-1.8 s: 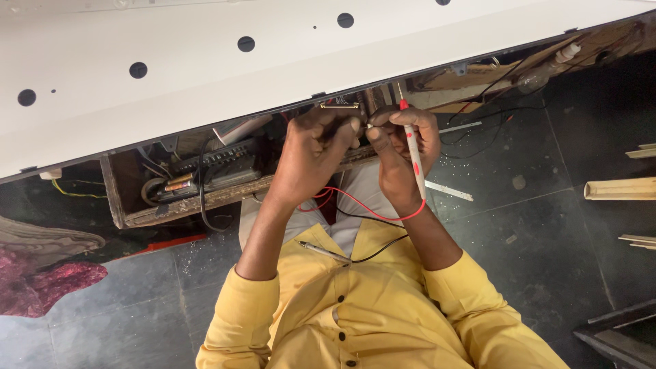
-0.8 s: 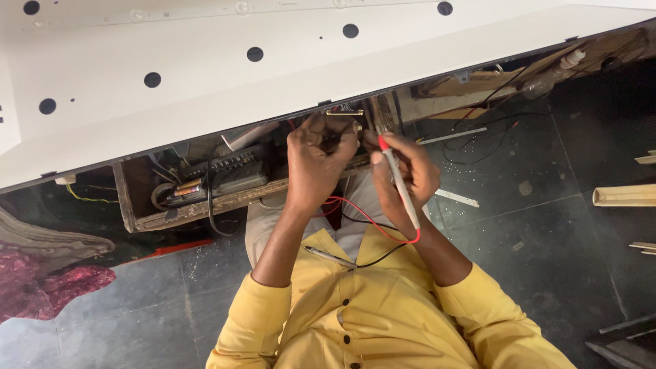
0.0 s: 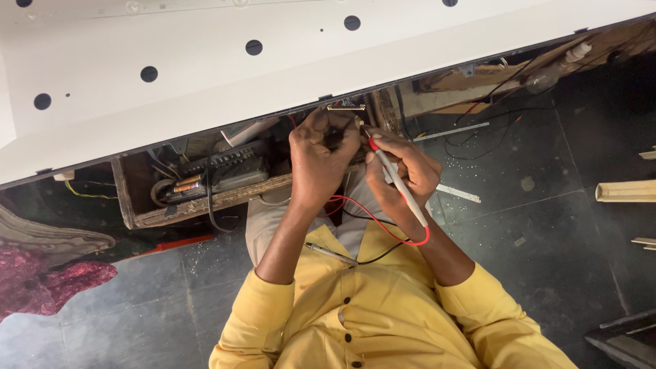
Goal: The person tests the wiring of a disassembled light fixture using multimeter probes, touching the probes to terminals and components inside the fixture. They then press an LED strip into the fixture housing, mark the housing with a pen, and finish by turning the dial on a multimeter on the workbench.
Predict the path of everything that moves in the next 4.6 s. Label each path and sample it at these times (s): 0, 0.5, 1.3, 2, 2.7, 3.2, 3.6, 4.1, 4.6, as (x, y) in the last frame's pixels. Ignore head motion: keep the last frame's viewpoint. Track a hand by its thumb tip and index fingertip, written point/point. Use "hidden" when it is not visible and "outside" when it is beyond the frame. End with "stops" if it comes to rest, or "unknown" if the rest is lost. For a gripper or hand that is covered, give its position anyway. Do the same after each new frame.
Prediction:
multimeter probe with red lead: (397, 181) (389, 188) (384, 186) (414, 163) (412, 160) (417, 157) (417, 156) (419, 153) (416, 159)
small white wire connector: (360, 122) (357, 120) (353, 121) (360, 122) (371, 129) (379, 129) stops
left hand: (355, 124)/(353, 125) (353, 125)/(349, 124) (349, 124)/(346, 124) (353, 126)/(349, 125) (363, 131)/(362, 128) (371, 132)/(370, 123) stops
right hand: (371, 154)/(376, 138) (367, 155)/(371, 135) (362, 152)/(367, 134) (385, 149)/(384, 129) (374, 136)/(388, 124) (381, 132)/(399, 118) (381, 132)/(398, 116) (384, 132)/(401, 116) (381, 133)/(397, 120)

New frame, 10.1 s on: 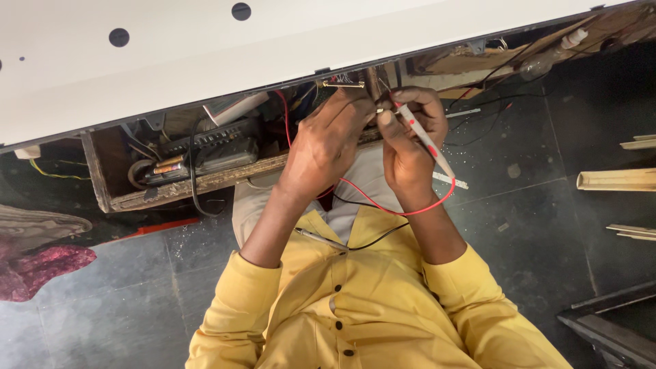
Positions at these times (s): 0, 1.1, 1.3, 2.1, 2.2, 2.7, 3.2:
white TV backlight housing: (285, 38) (285, 38) (285, 38) (285, 38) (285, 38) (285, 38) outside
multimeter probe with red lead: (424, 138) (430, 134) (430, 133) (392, 144) (382, 140) hidden hidden
small white wire connector: (379, 111) (385, 108) (386, 108) (340, 100) (340, 100) (340, 95) (324, 95)
left hand: (362, 118)/(369, 106) (367, 117)/(371, 102) (370, 120)/(372, 104) (326, 112)/(325, 105) (325, 108)/(325, 102) (328, 108)/(326, 99) (255, 109)/(240, 75)
right hand: (383, 117)/(401, 98) (389, 115)/(410, 96) (390, 115)/(412, 95) (386, 122)/(372, 99) (379, 117)/(364, 93) (345, 106)/(346, 97) (333, 98)/(330, 83)

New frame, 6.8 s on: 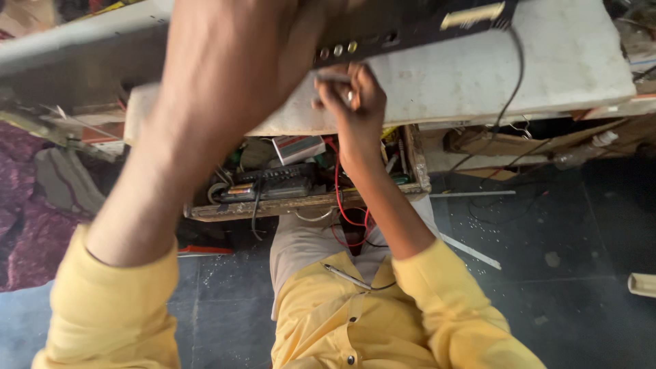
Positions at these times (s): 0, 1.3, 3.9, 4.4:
white TV backlight housing: (328, 29) (366, 94) (389, 31) (394, 39)
left hand: (313, 19)/(297, 4) (273, 228)/(271, 211) unknown
right hand: (322, 83)/(331, 76) outside (427, 106)/(411, 94) (430, 112)/(414, 100)

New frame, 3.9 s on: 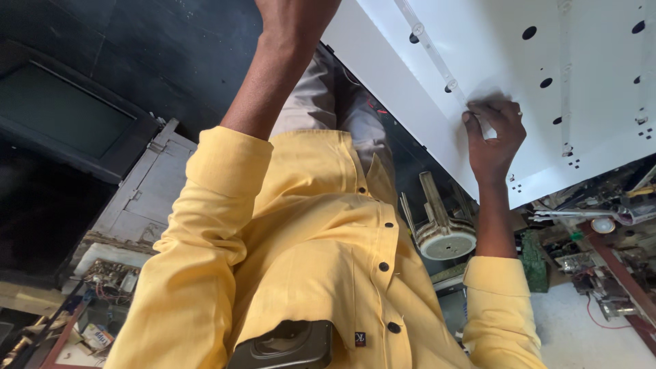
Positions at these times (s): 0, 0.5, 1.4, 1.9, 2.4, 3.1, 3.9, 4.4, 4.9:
white TV backlight housing: (523, 72) (519, 75) (482, 73) (459, 91) (451, 91) (470, 95) (485, 78) (510, 86) (510, 86)
right hand: (464, 117)/(469, 106) (460, 120)/(465, 110) (451, 121)/(461, 112) (454, 136)/(468, 131) (453, 127)/(462, 119) (451, 131)/(462, 118) (479, 160)/(492, 154) unknown

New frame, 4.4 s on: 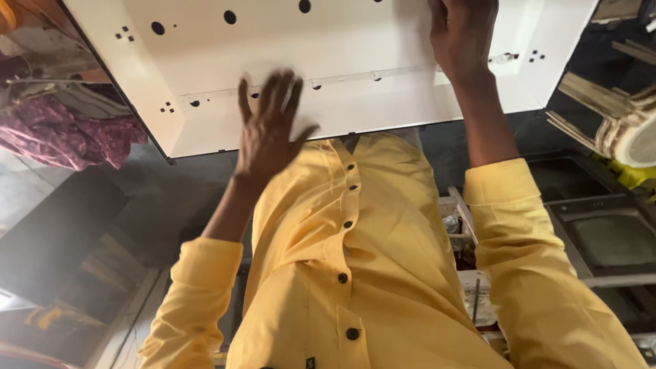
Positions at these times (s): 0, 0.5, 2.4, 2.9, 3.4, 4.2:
left hand: (316, 124)/(297, 76) (225, 22)/(223, 1) unknown

